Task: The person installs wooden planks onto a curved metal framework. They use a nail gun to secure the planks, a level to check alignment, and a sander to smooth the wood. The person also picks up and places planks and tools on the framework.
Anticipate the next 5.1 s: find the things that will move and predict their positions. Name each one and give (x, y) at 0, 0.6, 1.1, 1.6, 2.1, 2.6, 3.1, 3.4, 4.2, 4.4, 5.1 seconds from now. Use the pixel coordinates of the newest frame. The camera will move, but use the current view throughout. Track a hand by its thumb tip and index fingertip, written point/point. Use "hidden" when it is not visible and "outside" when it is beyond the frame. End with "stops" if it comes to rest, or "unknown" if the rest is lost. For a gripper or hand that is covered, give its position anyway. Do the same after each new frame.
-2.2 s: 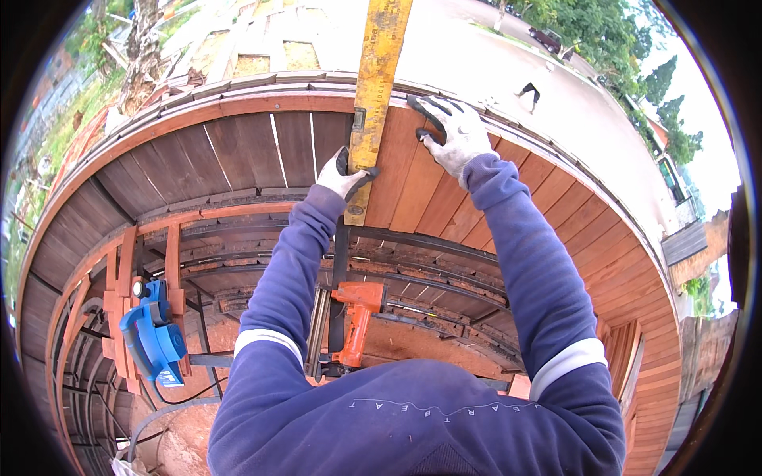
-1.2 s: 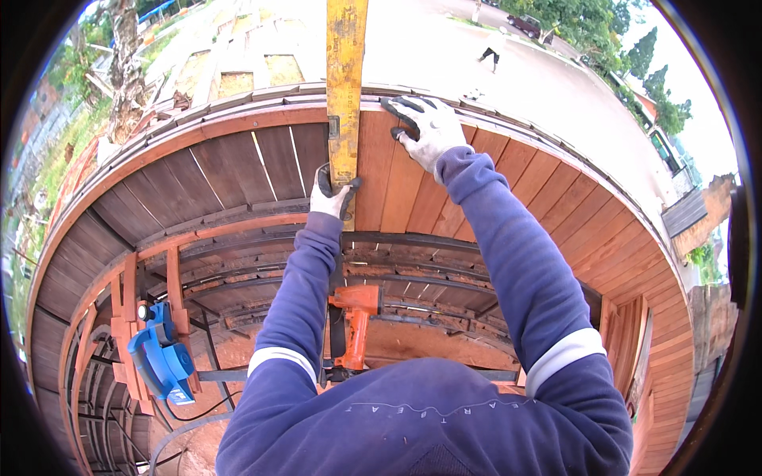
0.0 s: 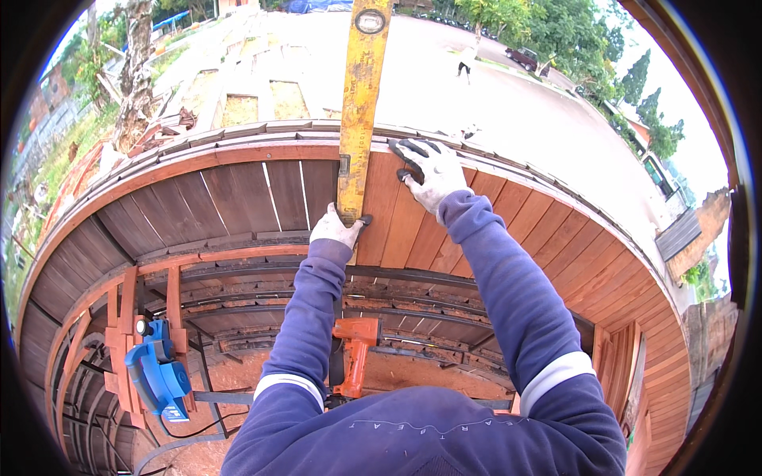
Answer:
yellow spirit level: (360, 101) (358, 105) (359, 106) (360, 104) (358, 110) (353, 113) (359, 103) (357, 102) (236, 190) (223, 245) (238, 315)
left hand: (361, 221)/(330, 204) (362, 221)/(332, 205) (365, 221)/(329, 204) (364, 221)/(331, 203) (363, 221)/(332, 203) (363, 220)/(328, 204) (361, 221)/(329, 205) (362, 222)/(329, 203) (261, 301)/(234, 280) (252, 371)/(226, 350) (258, 403)/(229, 390)

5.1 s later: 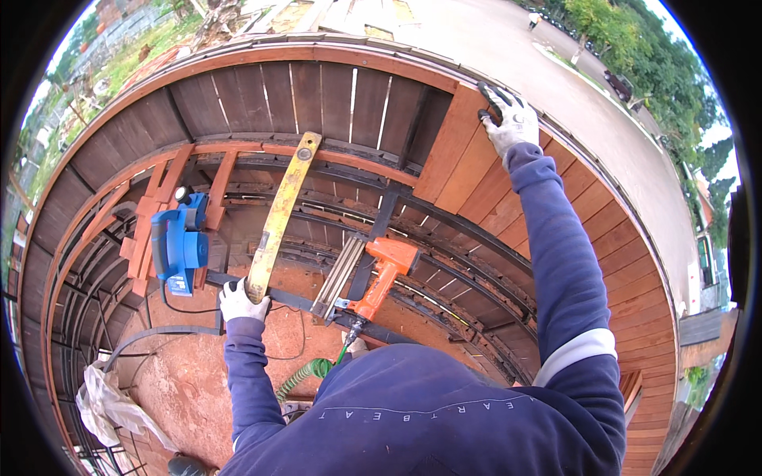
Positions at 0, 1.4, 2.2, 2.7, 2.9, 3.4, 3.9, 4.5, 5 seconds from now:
left hand: (268, 300)/(244, 279) (416, 188)/(413, 181) (417, 189)/(413, 181) (417, 189)/(412, 182) (417, 187)/(411, 180) (417, 186)/(411, 178) (457, 114)/(463, 74) (456, 117)/(463, 77) (442, 113)/(453, 74)
right hand: (484, 114)/(486, 87) (481, 116)/(485, 92) (483, 117)/(485, 93) (483, 118)/(490, 94) (481, 116)/(487, 92) (482, 115)/(482, 90) (478, 115)/(488, 83) (402, 284)/(396, 283) (374, 267)/(369, 271)

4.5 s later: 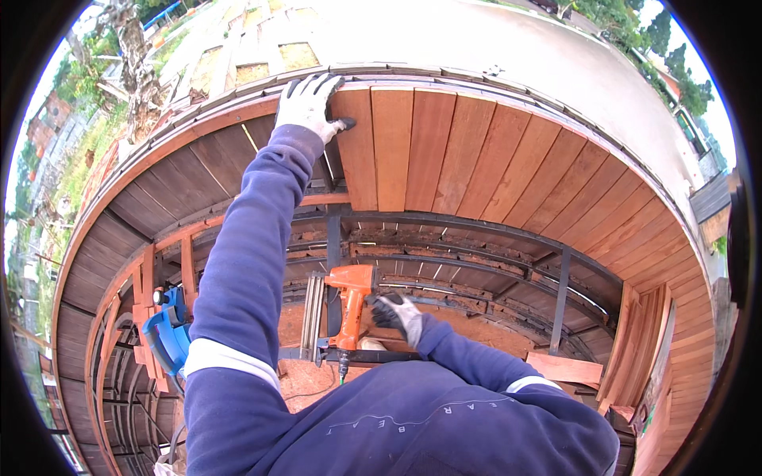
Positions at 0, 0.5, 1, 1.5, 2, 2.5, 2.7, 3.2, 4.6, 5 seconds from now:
orange nail gun: (351, 297) (350, 296) (501, 269) (389, 157) (387, 156) (389, 157) (389, 158) (380, 155) (528, 266) (510, 231)
green coiled air hose: (342, 381) (342, 381) (301, 376) (315, 343) (313, 336) (316, 336) (316, 336) (314, 340) (341, 366) (431, 339)
right hand: (376, 299)/(372, 299) (340, 296)/(337, 301) (455, 280)/(441, 267) (367, 171)/(370, 175) (365, 170)/(371, 171) (367, 173)/(374, 169) (368, 173)/(374, 168) (360, 174)/(364, 166) (523, 266)/(517, 265) (500, 239)/(496, 224)

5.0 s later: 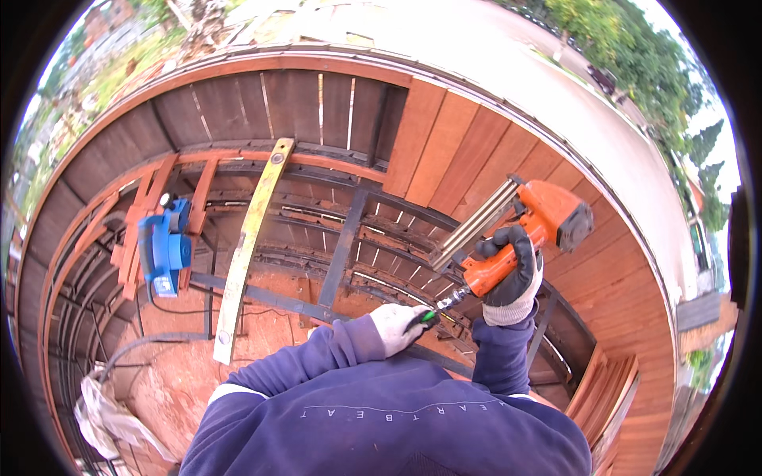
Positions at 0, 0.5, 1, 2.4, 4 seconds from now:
orange nail gun: (529, 232) (500, 206) (403, 259) (399, 253) (395, 251)
green coiled air hose: (426, 318) (393, 328) (383, 328) (384, 334) (379, 327)
left hand: (422, 328)/(432, 315) (405, 299)/(414, 292) (351, 272)/(331, 247) unknown
right hand: (520, 235)/(517, 224) (472, 247)/(485, 224) (420, 271)/(419, 232) (413, 267)/(419, 231) (406, 272)/(416, 240)

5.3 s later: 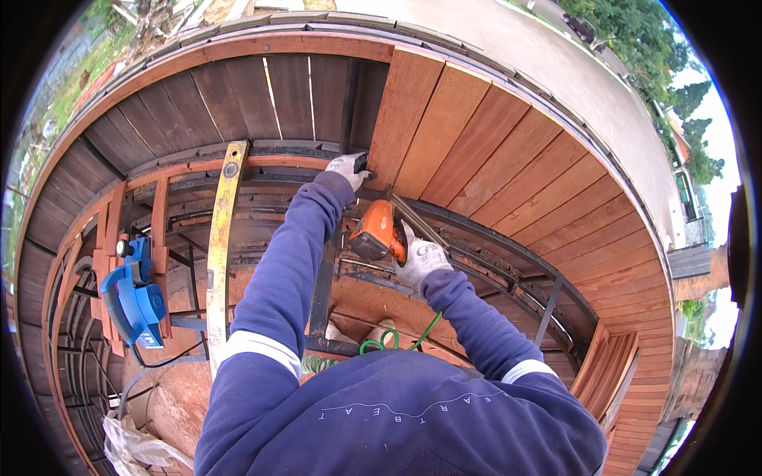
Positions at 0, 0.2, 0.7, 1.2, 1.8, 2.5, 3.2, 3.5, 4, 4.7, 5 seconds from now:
orange nail gun: (380, 233) (379, 233) (378, 240) (360, 227) (356, 227) (363, 226) (386, 255) (440, 240) (418, 263) (344, 279) (347, 276)
green coiled air hose: (381, 342) (381, 341) (380, 341) (381, 341) (378, 339) (376, 338) (373, 338) (369, 347) (362, 366) (301, 363) (296, 364)
left hand: (368, 173)/(365, 156) (365, 172)/(365, 156) (365, 172)/(363, 156) (372, 139)/(367, 129) (376, 138)/(364, 134) (373, 138)/(359, 135) (354, 148)/(338, 146) (360, 300)/(358, 291) (350, 376)/(350, 366) (299, 373)/(307, 370) (301, 369)/(306, 370)
right hand: (398, 260)/(408, 221) (397, 260)/(408, 220) (398, 270)/(409, 229) (381, 256)/(389, 216) (379, 257)/(386, 215) (385, 255)/(395, 216) (400, 284)/(414, 247) (429, 271)/(446, 238) (406, 273)/(405, 274) (339, 286)/(340, 281) (346, 294)/(354, 282)

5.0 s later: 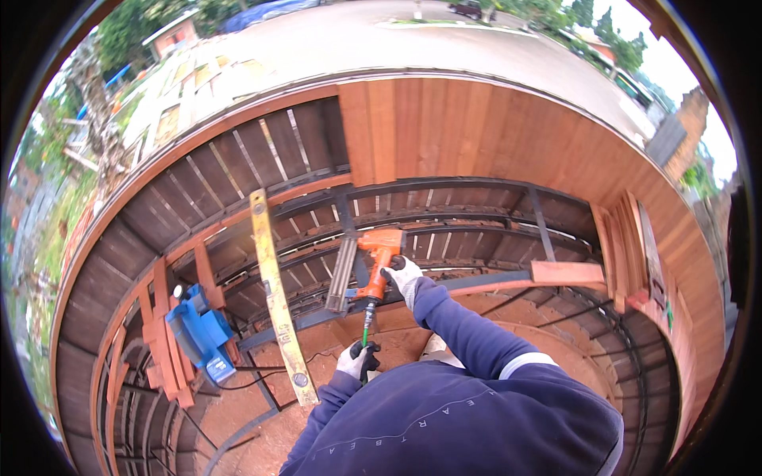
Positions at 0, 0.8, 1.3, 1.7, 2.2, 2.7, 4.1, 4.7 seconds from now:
orange nail gun: (375, 257) (339, 253) (371, 246) (393, 236) (414, 317) (451, 336) (381, 402) (381, 402)
green coiled air hose: (363, 345) (388, 379) (383, 398) (378, 432) (371, 474) (380, 466) (378, 443) (378, 443)
left hand: (369, 347)/(375, 348) (357, 323)/(335, 304) (392, 280)/(371, 270) (403, 307)/(379, 299) (438, 381)/(420, 381) (468, 411)/(445, 409) (445, 429)/(435, 433) (550, 451)/(551, 448)
right hand: (380, 270)/(383, 261) (474, 363)/(469, 359) (479, 356)/(478, 352) (492, 349)/(494, 347) (465, 340)/(459, 341) (443, 354)/(442, 362) (543, 345)/(543, 344) (477, 408)/(475, 407)

